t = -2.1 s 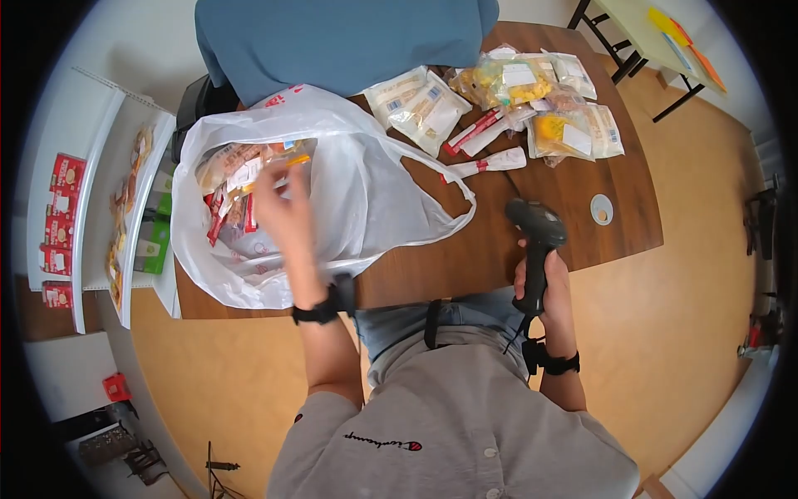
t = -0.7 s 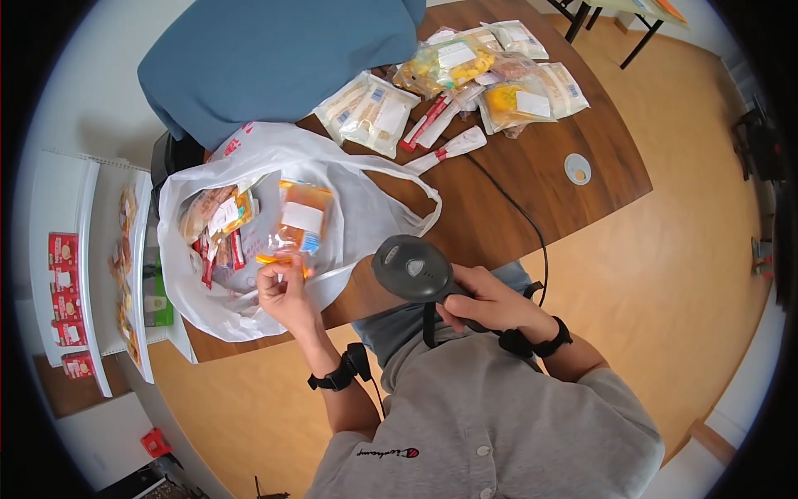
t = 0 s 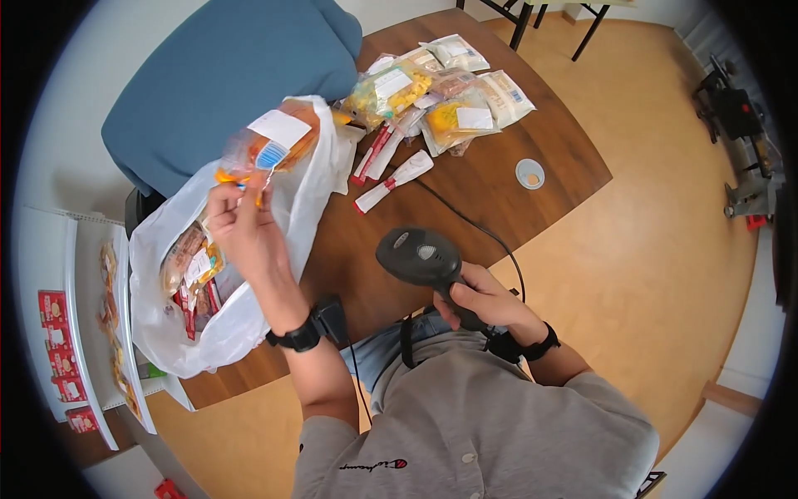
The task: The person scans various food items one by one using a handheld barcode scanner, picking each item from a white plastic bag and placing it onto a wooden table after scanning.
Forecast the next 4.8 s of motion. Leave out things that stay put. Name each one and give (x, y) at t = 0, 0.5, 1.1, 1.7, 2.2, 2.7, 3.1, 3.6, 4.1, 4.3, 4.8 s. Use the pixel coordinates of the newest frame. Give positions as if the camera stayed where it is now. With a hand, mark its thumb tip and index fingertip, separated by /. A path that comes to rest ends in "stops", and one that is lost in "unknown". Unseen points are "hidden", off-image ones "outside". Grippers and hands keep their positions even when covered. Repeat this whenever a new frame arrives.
black handheld barcode scanner: (428, 267) (421, 262) (427, 251) (442, 254) (411, 274) (429, 247) (448, 236) (441, 233) (441, 233) (440, 232) (410, 273)
orange snack packet with white label: (272, 143) (273, 107) (318, 104) (318, 104) (318, 104) (318, 104) hidden hidden hidden hidden hidden
clear and purple cracker packet: hidden hidden hidden hidden (331, 235) (310, 157) (301, 125) stops
green-printed packet of yellow snacks: (202, 264) (202, 264) (202, 264) (202, 264) (202, 264) (202, 264) (202, 264) (202, 264) (203, 264) (211, 281) (330, 245)
left hand: (248, 186)/(236, 200) (228, 151)/(221, 151) (192, 288)/(187, 285) (192, 271)/(178, 254) (287, 260)/(308, 242) (252, 175)/(296, 158) (289, 268)/(290, 257) (204, 287)/(184, 265) (187, 292)/(182, 285) (188, 298)/(193, 297) (304, 259)/(308, 270)
right hand: (456, 287)/(425, 284) (449, 281)/(421, 282) (443, 262)/(419, 262) (458, 266)/(438, 267) (430, 298)/(416, 290) (446, 271)/(425, 265) (468, 248)/(437, 249) (463, 237)/(430, 242) (459, 241)/(430, 242) (459, 240)/(428, 243) (432, 294)/(412, 283)

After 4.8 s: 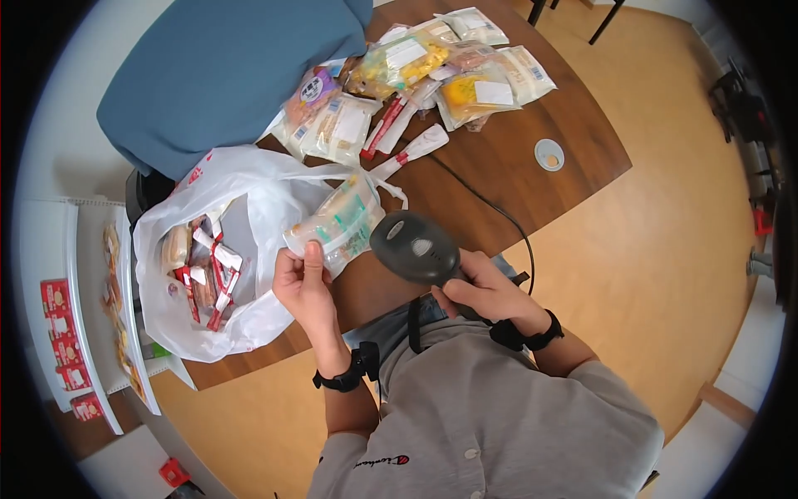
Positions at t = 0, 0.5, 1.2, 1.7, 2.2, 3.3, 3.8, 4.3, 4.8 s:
black handheld barcode scanner: (423, 256) (461, 213) (455, 211) (457, 214) (445, 235) (455, 209) (459, 210) (460, 212) (452, 231)
green-printed packet of yellow snacks: (337, 223) (296, 63) (329, 72) stops
red and white stick packet: hidden hidden (225, 292) (212, 296) (387, 208) (358, 70) stops
white stick packet with red band: (217, 248) (217, 248) (217, 248) (217, 248) (217, 248) (217, 248) (215, 240) (213, 259) (394, 197)
left hand: (308, 239)/(313, 251) (273, 90)/(280, 99) (203, 296)/(197, 293) (217, 309)/(203, 298) (365, 226)/(362, 208) (207, 279)/(202, 277) (235, 251)/(220, 258) (211, 288)/(210, 286) (373, 219)/(371, 221)
right hand: (445, 280)/(424, 267) (480, 224)/(446, 225) (481, 219)/(443, 223) (478, 222)/(447, 223) (461, 259)/(443, 249) (481, 219)/(445, 222) (485, 221)/(447, 222) (483, 224)/(448, 223) (477, 258)/(450, 257)

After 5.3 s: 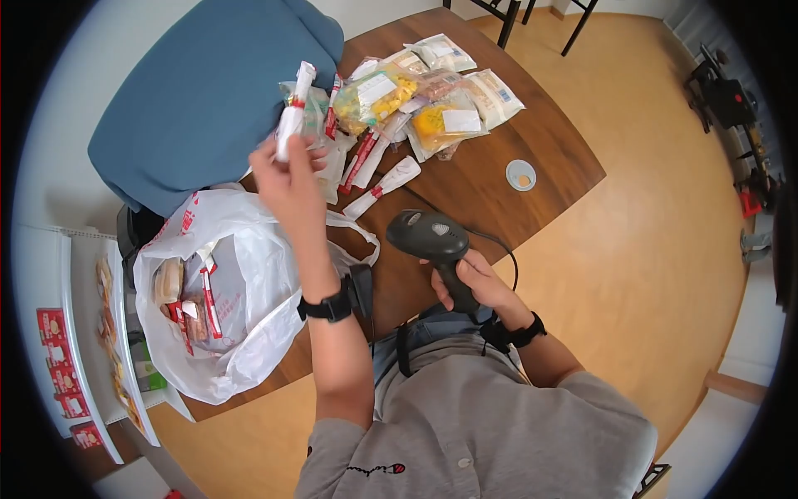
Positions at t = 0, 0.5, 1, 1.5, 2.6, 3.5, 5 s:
black handheld barcode scanner: (434, 246) (432, 242) (435, 243) (427, 261) (431, 246) (435, 240) (426, 240)
white stick packet with red band: (295, 109) (329, 120) (329, 120) (329, 120) (329, 120) (329, 120) hidden
red and white stick packet: (211, 303) (211, 303) (206, 300) (357, 242) (316, 109) (316, 109) hidden
red and white stick packet: (207, 258) (207, 258) (207, 258) (207, 258) (207, 258) (208, 290) hidden
left hand: (294, 142)/(284, 140) (236, 299)/(234, 297) (215, 326)/(211, 329) (324, 271)/(327, 270) (260, 274)/(255, 272) (204, 308)/(203, 314) (356, 276)/(352, 266)
right hand: (460, 262)/(424, 263) (461, 257)/(421, 258) (465, 253)/(423, 254) (453, 282)/(426, 277) (460, 260)/(420, 256) (474, 247)/(420, 246) (465, 243)/(415, 263)

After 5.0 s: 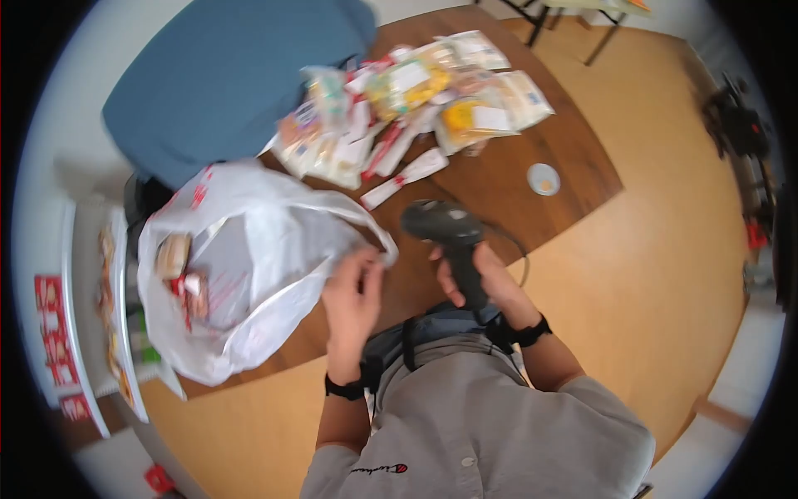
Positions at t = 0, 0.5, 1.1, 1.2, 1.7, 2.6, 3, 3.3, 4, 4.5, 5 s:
black handheld barcode scanner: (449, 235) (451, 233) (452, 233) (452, 234) (438, 252) stops
red and white stick packet: (186, 303) (184, 305) (182, 307) (182, 298) (360, 232) (312, 89) (342, 95) stops
white stick packet with red band: hidden hidden hidden hidden hidden hidden hidden (182, 290) (277, 265) (369, 227) (345, 84)
left hand: (372, 264)/(369, 254) (183, 305)/(178, 302) (187, 325)/(182, 322) (200, 324)/(196, 323) (335, 262)/(334, 250) (312, 116)/(298, 125) (307, 213)/(295, 208) (186, 309)/(184, 308) (270, 309)/(261, 297) (339, 255)/(340, 247) (333, 106)/(317, 106)
right hand: (490, 242)/(435, 256) (491, 231)/(436, 248) (491, 235)/(436, 251) (492, 235)/(436, 250) (465, 260)/(431, 268) (460, 267)/(430, 269) (471, 271)/(428, 265) (473, 269)/(427, 265) (468, 276)/(429, 274) (460, 283)/(440, 290) (467, 274)/(429, 272)

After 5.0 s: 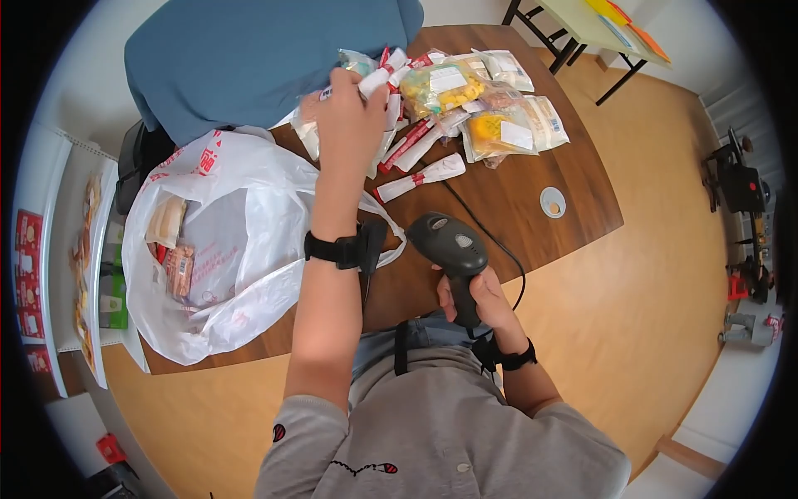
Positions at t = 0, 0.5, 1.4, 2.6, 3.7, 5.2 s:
white stick packet with red band: (383, 72) (399, 75) (399, 75) (399, 75) hidden hidden
clear and purple cracker packet: (181, 271) (181, 263) (239, 246) (368, 69) (368, 77) (368, 77)
left hand: (374, 88)/(356, 85) (175, 249)/(171, 247) (250, 266)/(237, 244) (364, 82)/(344, 70) (175, 282)/(178, 286) (292, 178)/(287, 174)
right hand: (483, 279)/(439, 273) (484, 275)/(434, 263) (484, 278)/(435, 268) (478, 283)/(445, 292) (485, 280)/(437, 267) (485, 280)/(435, 267)

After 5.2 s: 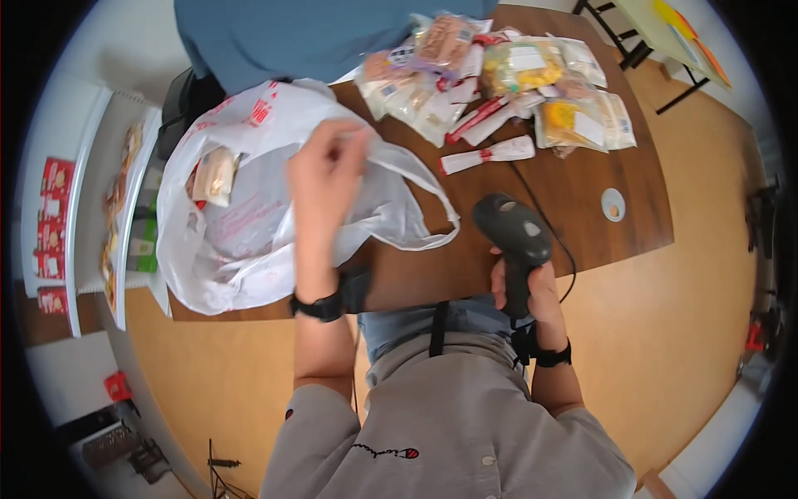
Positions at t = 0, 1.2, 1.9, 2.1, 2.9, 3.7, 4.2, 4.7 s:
white plastic bag: (281, 197) (259, 192) (275, 195) stops
purple cracker packet with white label: hidden hidden (217, 241) (210, 242) (451, 182) (503, 137) stops
cream-colored snack packet: (216, 176) (216, 176) (216, 176) (216, 176) (216, 176) (216, 176) (250, 184) (281, 212)
left hand: (356, 134)/(350, 129) (196, 180)/(195, 178) (213, 231)/(206, 219) (192, 235)/(186, 220) (435, 203)/(420, 177) (373, 168)/(367, 158) (249, 169)/(215, 169) (277, 232)/(260, 205)
right hand: (545, 273)/(493, 250) (547, 272)/(495, 246) (549, 275)/(495, 248) (548, 275)/(495, 249) (532, 280)/(498, 275) (545, 272)/(494, 251) (543, 270)/(496, 250) (538, 271)/(502, 279)

